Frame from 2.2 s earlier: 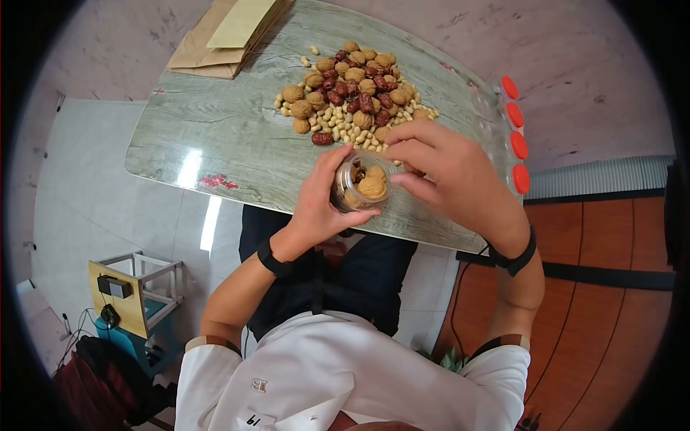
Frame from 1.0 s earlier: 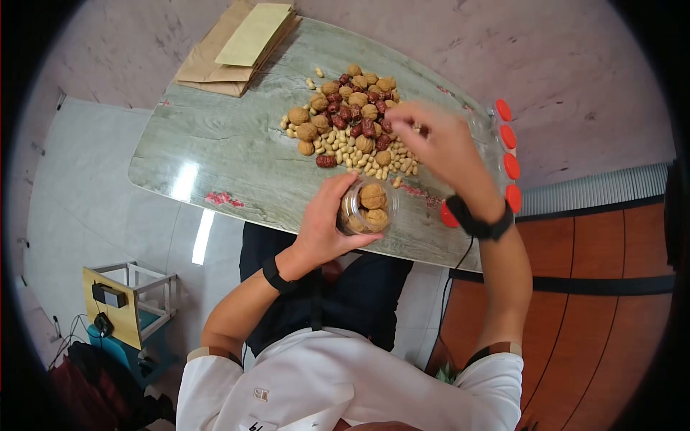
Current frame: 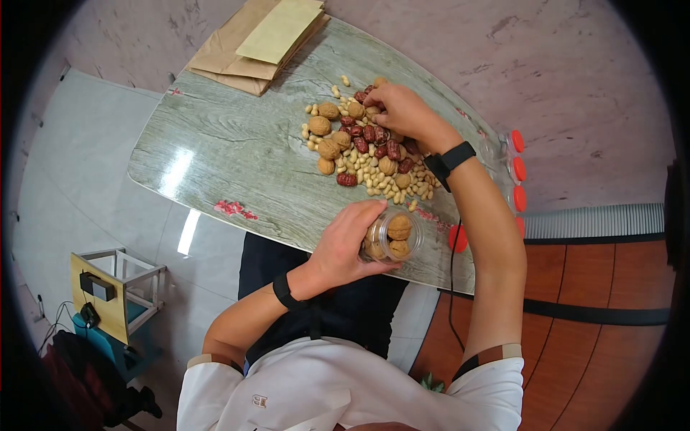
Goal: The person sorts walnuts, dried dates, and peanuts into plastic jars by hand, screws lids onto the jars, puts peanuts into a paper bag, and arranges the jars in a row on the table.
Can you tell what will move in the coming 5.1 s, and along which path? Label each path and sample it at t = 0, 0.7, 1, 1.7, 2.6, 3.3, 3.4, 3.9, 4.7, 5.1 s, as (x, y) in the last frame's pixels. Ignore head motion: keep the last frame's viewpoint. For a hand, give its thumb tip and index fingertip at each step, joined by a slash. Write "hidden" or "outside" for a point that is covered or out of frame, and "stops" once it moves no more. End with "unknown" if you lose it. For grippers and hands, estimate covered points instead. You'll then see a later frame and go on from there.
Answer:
small walnut piece: hidden hidden hidden hidden (405, 115) (395, 245) (394, 245) (383, 240) (383, 243) (386, 245)
right hand: (375, 114)/(366, 98) (442, 144)/(434, 123) (432, 149)/(429, 128) (389, 113)/(388, 105) (406, 125)/(404, 109) (417, 262)/(414, 253) (416, 263)/(410, 252) (430, 255)/(421, 241) (397, 126)/(387, 117) (383, 127)/(373, 119)

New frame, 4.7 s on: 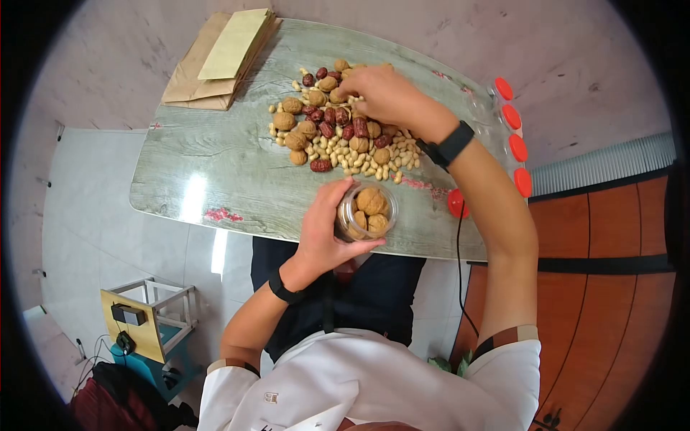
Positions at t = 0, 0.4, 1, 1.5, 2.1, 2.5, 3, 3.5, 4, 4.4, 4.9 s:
whole walnut: hidden hidden (376, 201) (374, 219) (373, 224) (379, 220) (387, 215) (379, 221) stops
right hand: (356, 101)/(345, 95) (349, 107)/(338, 102) (389, 192)/(377, 179) (387, 217)/(375, 208) (391, 226)/(387, 218) (392, 232)/(386, 228) (402, 215)/(397, 207) (393, 223)/(395, 216) (392, 228)/(394, 216) (395, 218)/(394, 209) (406, 218)/(395, 212)

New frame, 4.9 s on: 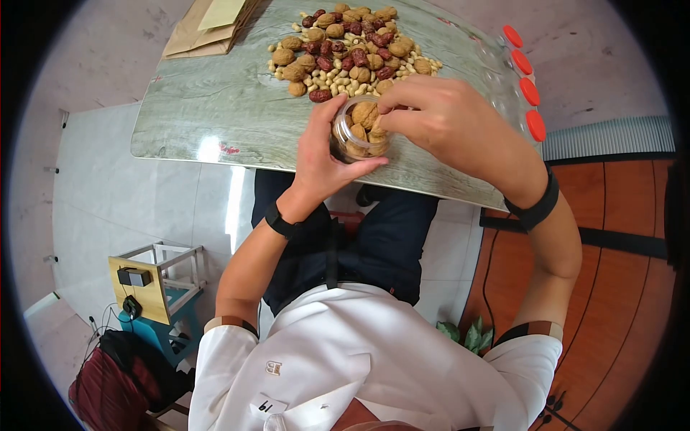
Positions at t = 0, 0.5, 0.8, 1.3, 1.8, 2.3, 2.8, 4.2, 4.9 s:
red jar lid: (467, 141) (467, 141) (467, 141) (467, 141) (467, 141) (467, 141) (467, 141) (357, 116) (352, 117)
whole walnut: (363, 113) (363, 113) (362, 113) (367, 116) (360, 126) (348, 123) (360, 115) hidden hidden
small walnut piece: (358, 133) (356, 131) (358, 132) (356, 132) (350, 151) (344, 148) (350, 133) hidden hidden
whole walnut: (378, 127) (377, 126) (378, 127) (402, 54) (396, 65) (380, 171) (414, 63) hidden hidden
left hand: (383, 160)/(345, 94) (384, 162)/(346, 95) (383, 162)/(345, 93) (383, 163)/(345, 94) (378, 160)/(339, 103) (376, 154)/(324, 104) (382, 161)/(338, 98) stops
right hand: (405, 128)/(393, 122) (402, 130)/(388, 118) (386, 135)/(385, 116) (401, 59)/(396, 57) (394, 60)/(393, 61) (389, 179)/(385, 160) (418, 58)/(422, 56) (388, 140)/(352, 94) (381, 139)/(344, 93)

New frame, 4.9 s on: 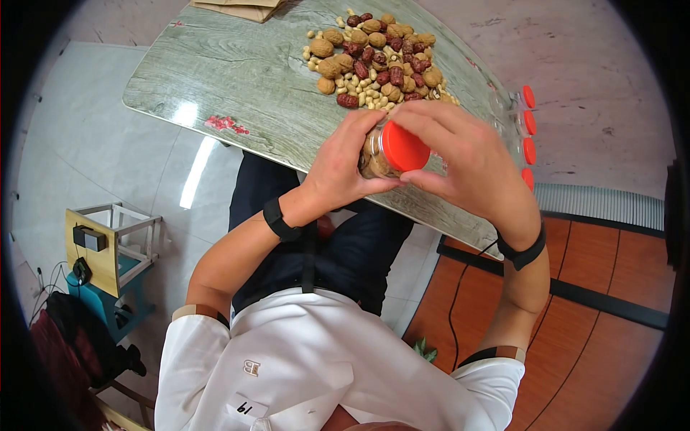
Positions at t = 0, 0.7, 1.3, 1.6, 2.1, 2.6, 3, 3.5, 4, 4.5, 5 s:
clear plastic jar: (378, 153) (376, 152) (377, 155) (373, 150) (375, 150) (382, 64) outside outside stops
red jar lid: (405, 144) (405, 143) (403, 148) (402, 144) (404, 145) (409, 27) outside outside stops
clear plastic jar: (506, 181) (506, 181) (506, 181) (506, 181) (506, 181) (506, 181) (506, 181) (506, 181) (506, 181) (501, 188) (409, 166)
red jar lid: (528, 178) (528, 178) (528, 178) (528, 178) (528, 178) (528, 178) (528, 178) (528, 178) (528, 178) (525, 188) (438, 160)
left hand: (398, 181)/(386, 112) (397, 180)/(384, 112) (397, 180)/(387, 112) (397, 179)/(388, 113) (398, 180)/(390, 111) (412, 97)/(391, 12) outside outside (405, 152)/(409, 147) (394, 158)/(390, 155) (410, 197)/(415, 127)
right hand: (415, 169)/(402, 117) (403, 167)/(412, 125) (403, 177)/(398, 118) (403, 171)/(406, 116) (405, 175)/(405, 124) (423, 204)/(449, 160) (425, 202)/(435, 189) (421, 204)/(431, 195) (521, 192)/(548, 186) (515, 183)/(530, 182) (417, 175)/(453, 138)

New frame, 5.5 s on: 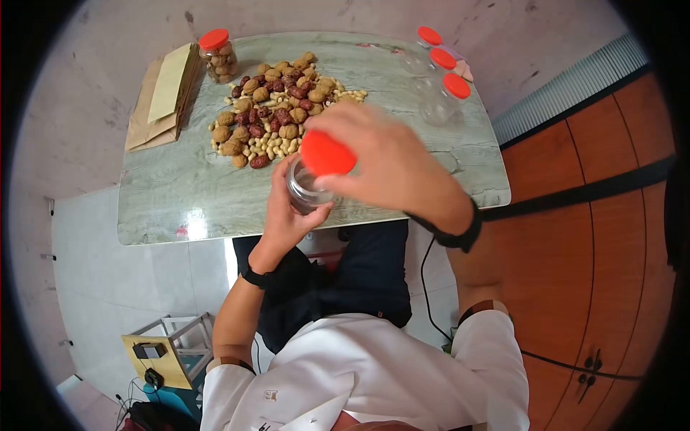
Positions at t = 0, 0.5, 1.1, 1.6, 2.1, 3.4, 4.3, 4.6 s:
red jar lid: (328, 153) (429, 153) (420, 153) (420, 153) (420, 153) hidden hidden hidden
pair of walnuts: hidden hidden hidden hidden (292, 127) (307, 182) stops
whole walnut: (346, 102) (346, 102) hidden hidden hidden (347, 100) (311, 155) hidden
left hand: (330, 204)/(294, 155) (327, 201)/(285, 155) (324, 197)/(280, 156) (322, 196)/(277, 155) unknown
right hand: (329, 175)/(320, 123) (426, 165)/(434, 141) (290, 137)/(291, 111) (287, 136)/(292, 105) (290, 134)/(290, 115) (354, 98)/(352, 84) (313, 159)/(298, 135) (316, 103)/(315, 81)

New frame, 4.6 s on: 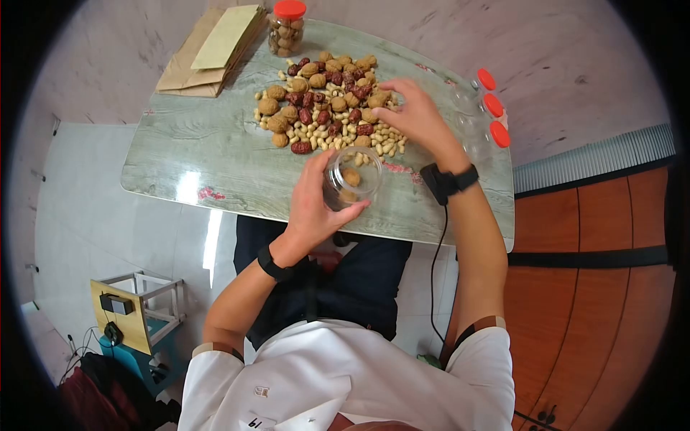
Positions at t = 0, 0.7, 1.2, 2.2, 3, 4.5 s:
whole walnut: (376, 101) (375, 98) (364, 167) hidden hidden hidden
right hand: (377, 109)/(382, 89) (374, 101)/(376, 88) (370, 186)/(359, 158) (383, 94)/(382, 86) (379, 153)/(375, 132) (357, 108)/(368, 101)

